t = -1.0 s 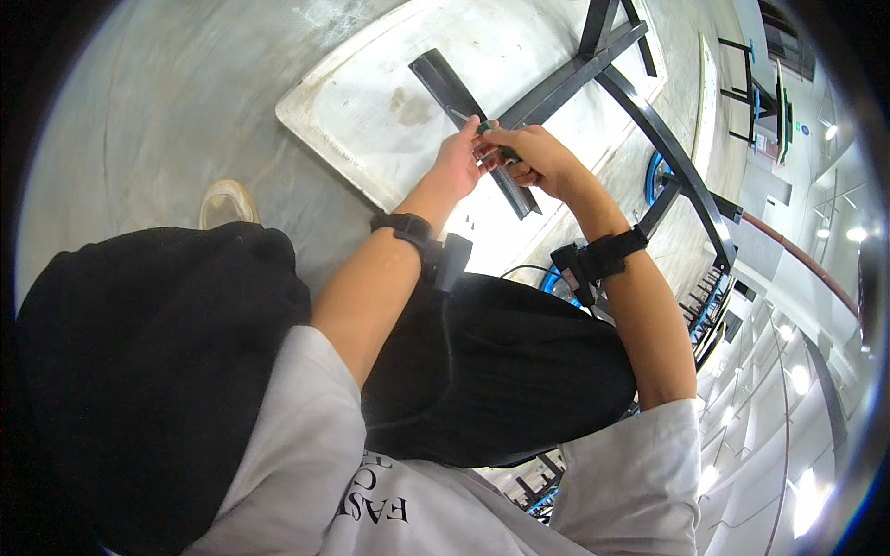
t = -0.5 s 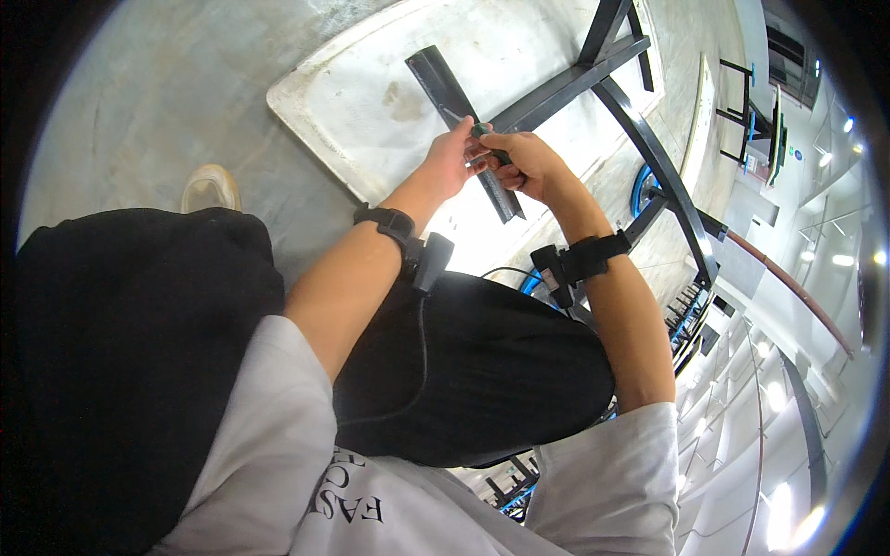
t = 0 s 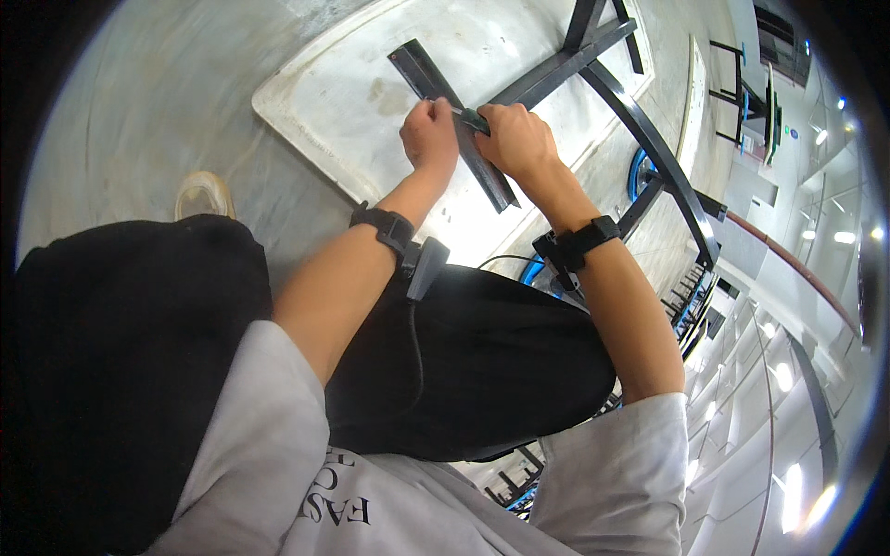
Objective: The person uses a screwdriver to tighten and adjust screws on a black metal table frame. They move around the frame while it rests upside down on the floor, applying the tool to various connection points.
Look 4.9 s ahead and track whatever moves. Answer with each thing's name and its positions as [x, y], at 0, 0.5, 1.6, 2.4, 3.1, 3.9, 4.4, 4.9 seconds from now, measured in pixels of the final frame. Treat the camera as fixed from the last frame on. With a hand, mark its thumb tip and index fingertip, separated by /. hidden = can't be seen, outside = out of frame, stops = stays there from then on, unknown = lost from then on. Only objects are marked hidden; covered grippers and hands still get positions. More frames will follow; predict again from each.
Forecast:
left hand: [448, 104]/[443, 113] [471, 132]/[482, 122] [478, 126]/[472, 118] [482, 141]/[481, 127] [488, 136]/[485, 122] [495, 147]/[489, 140] [511, 126]/[498, 117] [513, 127]/[512, 121]
right hand: [486, 139]/[490, 127] [471, 96]/[489, 61] [457, 105]/[450, 64] [456, 97]/[454, 54] [463, 100]/[464, 61] [476, 83]/[476, 60] [525, 52]/[516, 57] [481, 60]/[484, 51]

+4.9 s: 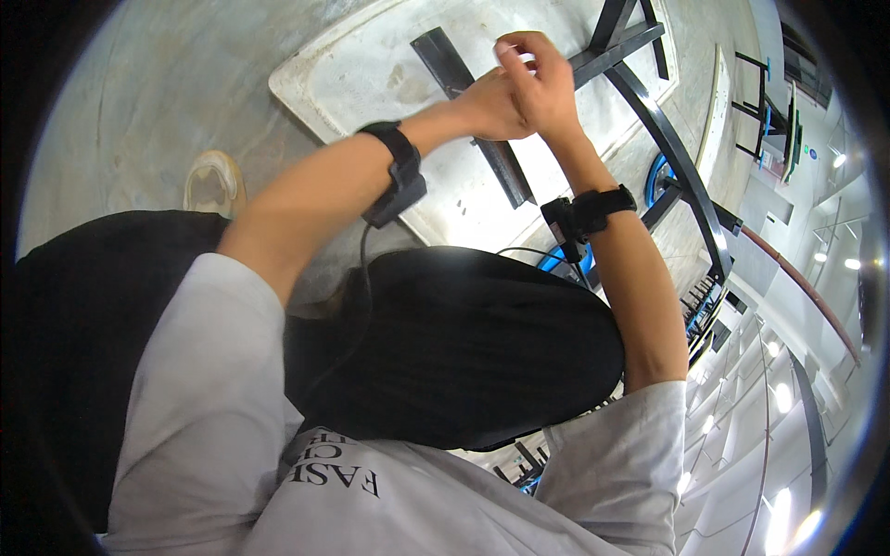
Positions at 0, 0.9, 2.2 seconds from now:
left hand: [535, 122]/[533, 116] [486, 96]/[493, 111] [477, 93]/[487, 108]
right hand: [506, 52]/[509, 43] [509, 114]/[515, 124] [503, 128]/[508, 118]

